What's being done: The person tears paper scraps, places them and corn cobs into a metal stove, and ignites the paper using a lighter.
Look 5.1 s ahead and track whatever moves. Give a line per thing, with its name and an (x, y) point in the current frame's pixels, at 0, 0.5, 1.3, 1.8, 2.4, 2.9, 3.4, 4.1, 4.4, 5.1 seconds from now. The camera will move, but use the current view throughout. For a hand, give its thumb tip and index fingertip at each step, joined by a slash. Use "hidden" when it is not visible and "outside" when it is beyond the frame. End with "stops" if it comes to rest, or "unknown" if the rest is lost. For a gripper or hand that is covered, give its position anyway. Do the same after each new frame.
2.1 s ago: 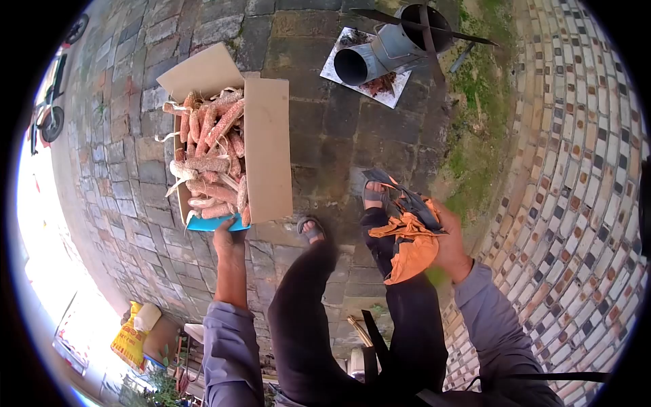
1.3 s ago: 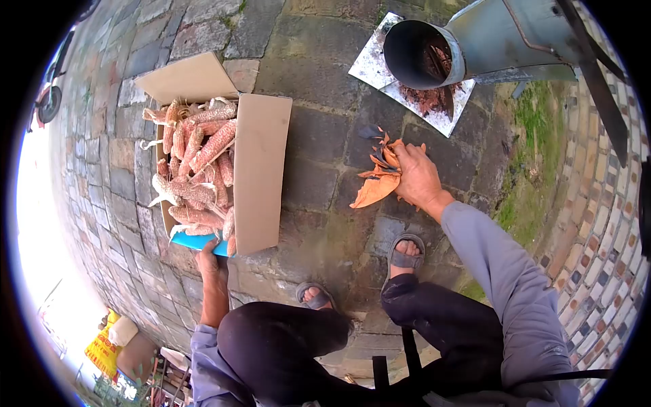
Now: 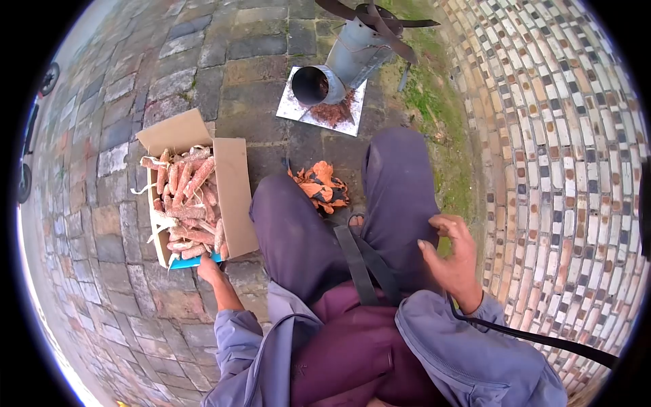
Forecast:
left hand: (203, 250)/(209, 252) (204, 248)/(208, 251) (309, 254)/(303, 231) (288, 244)/(280, 223) (354, 209)/(352, 180) (372, 201)/(362, 168) (377, 199)/(368, 175) (372, 189)/(362, 175) (375, 187)/(364, 178) (397, 192)/(385, 179)
right hand: (424, 243)/(434, 223) (399, 227)/(415, 204) (353, 232)/(353, 220) (414, 249)/(416, 245) (399, 269)/(398, 265) (406, 279)/(399, 260) (382, 271)/(377, 254) (382, 257)/(381, 237) (380, 257)/(376, 238) (392, 262)/(383, 246)

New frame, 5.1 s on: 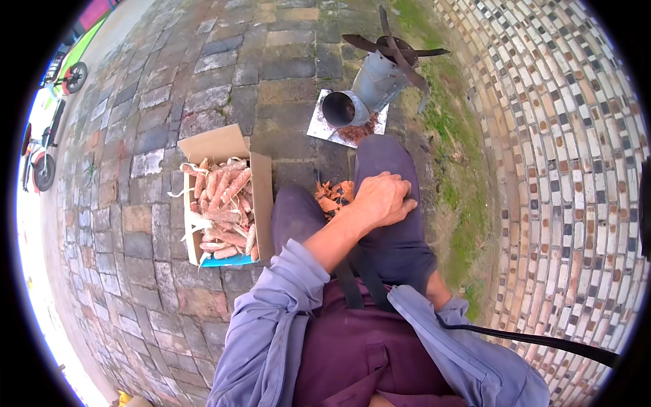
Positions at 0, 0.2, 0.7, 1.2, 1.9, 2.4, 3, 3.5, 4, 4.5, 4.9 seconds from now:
lighter with green top: hidden hidden hidden (495, 250) (406, 173) (375, 179) (380, 167) (394, 150) (388, 141) (395, 139) (403, 162)
long strip of orange and black paper: hidden hidden hidden hidden hidden hidden (369, 183) (377, 168) (375, 155) (370, 156) (369, 158)
left hand: (412, 203)/(403, 193) (411, 203)/(400, 195) (415, 207)/(410, 201) (359, 196)/(358, 190) (343, 187)/(345, 173) (342, 188)/(343, 179) (367, 173)/(362, 169) (348, 164)/(347, 164) (373, 147)/(367, 160) (358, 157)/(358, 158) (357, 156)/(353, 157)
right hand: (407, 266)/(400, 252) (411, 268)/(403, 254) (429, 280)/(419, 268) (507, 246)/(504, 246) (416, 174)/(403, 164) (375, 190)/(372, 188) (368, 179)/(371, 174) (374, 160)/(375, 157) (372, 147)/(375, 150) (379, 148)/(380, 145) (390, 171)/(392, 171)

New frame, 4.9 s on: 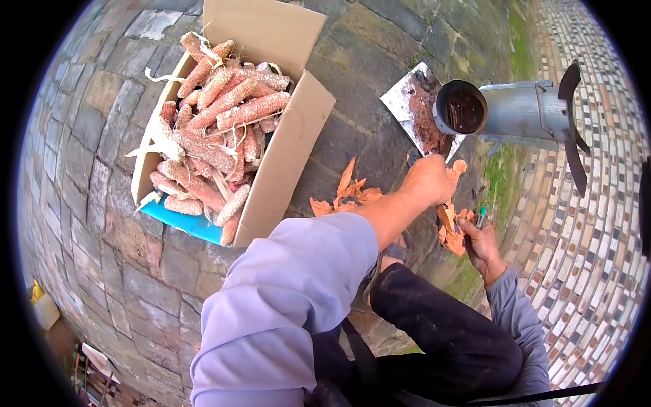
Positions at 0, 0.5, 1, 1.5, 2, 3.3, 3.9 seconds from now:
lighter with green top: (481, 218) (449, 208) (429, 215) (422, 209) (415, 205) (470, 178) (463, 187)
long strip of orange and black paper: (453, 188) (427, 164) (393, 135) (380, 119) (378, 118) (463, 161) (444, 146)
left hand: (448, 180)/(437, 175) (424, 149)/(424, 147) (386, 114)/(387, 109) (371, 97)/(374, 93) (367, 90)/(372, 93) (462, 183)/(433, 166) (434, 150)/(424, 142)
right hand: (461, 217)/(461, 216) (432, 215)/(433, 213) (419, 225)/(424, 223) (418, 217)/(428, 205) (405, 213)/(405, 209) (450, 183)/(445, 173) (468, 188)/(450, 206)

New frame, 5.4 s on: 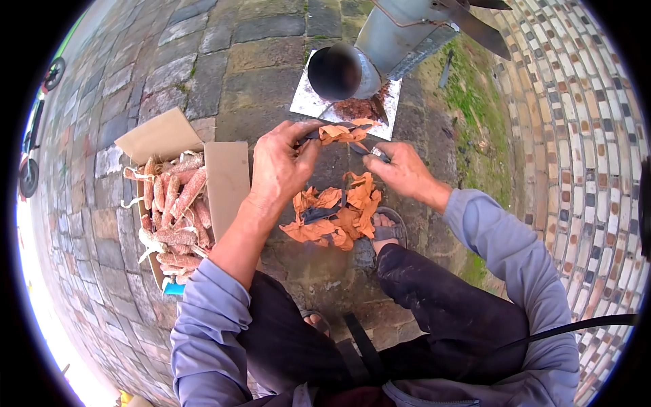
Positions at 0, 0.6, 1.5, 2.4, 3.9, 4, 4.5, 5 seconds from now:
long strip of orange and black paper: (339, 132) (350, 127) (359, 128) (364, 131) (364, 128) (365, 129) (363, 127) (358, 122)
left hand: (314, 142)/(316, 126) (316, 139)/(326, 123) (321, 138)/(332, 122) (324, 140)/(339, 125) (328, 139)/(351, 127) (328, 139)/(351, 127) (328, 137)/(352, 126) (323, 133)/(345, 122)
right hand: (367, 160)/(374, 161) (370, 151)/(374, 153) (372, 151)/(378, 152) (369, 153)/(380, 157) (368, 155)/(370, 163) (368, 156)/(370, 163) (368, 156)/(375, 168) (358, 172)/(369, 181)

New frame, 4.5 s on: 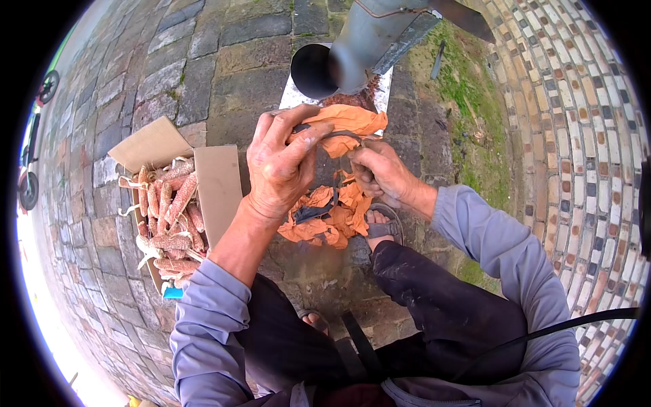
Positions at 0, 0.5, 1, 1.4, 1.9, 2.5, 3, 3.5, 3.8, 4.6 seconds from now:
lighter with green top: (356, 150) (360, 162) (364, 167) (364, 105) (335, 119) (334, 128) (340, 132) (337, 145) (337, 145) (396, 166)
long strip of orange and black paper: (343, 124) (337, 120) (322, 114) (326, 120) (320, 133) (313, 135) (321, 141) (311, 135) (308, 138) (286, 108)
left hand: (307, 137)/(330, 124) (303, 133)/(323, 121) (290, 130)/(309, 115) (298, 140)/(321, 125) (309, 147)/(325, 132) (304, 142)/(310, 115) (317, 150)/(327, 120) (320, 149)/(309, 129) (313, 146)/(308, 137) (258, 110)/(257, 111)
right hand: (353, 153)/(361, 166) (343, 171)/(356, 179) (345, 179)/(352, 177) (345, 128)/(346, 95) (326, 145)/(337, 118) (326, 147)/(336, 125) (336, 144)/(335, 121) (335, 148)/(338, 128) (332, 157)/(334, 130) (374, 182)/(381, 159)

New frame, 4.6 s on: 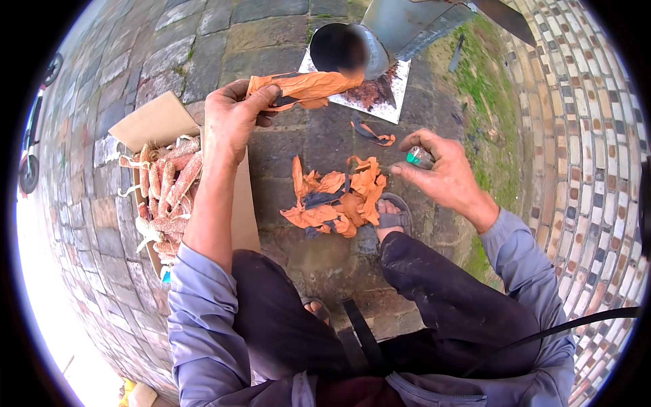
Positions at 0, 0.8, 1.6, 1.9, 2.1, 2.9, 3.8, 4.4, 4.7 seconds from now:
lighter with green top: (419, 158) (416, 158) (468, 193) (469, 184) (468, 180) (466, 179) (465, 178) stops
long strip of orange and black paper: (305, 88) (366, 114) (469, 165) (473, 159) (470, 155) (469, 152) (470, 154) (464, 152) (462, 151)
left hand: (276, 87)/(273, 88) (331, 98)/(327, 100) (459, 143)/(453, 141) (464, 136)/(458, 134) (460, 132)/(454, 130) (458, 132)/(453, 129) (460, 134)/(454, 131) (452, 132)/(446, 129) (449, 132)/(444, 129)
right hand: (395, 172)/(404, 148) (405, 155)/(403, 161) (467, 191)/(461, 207) (466, 184)/(461, 200) (466, 180)/(460, 196) (464, 179)/(460, 196) (463, 178)/(459, 195) (459, 177)/(454, 195) (457, 176)/(452, 193)

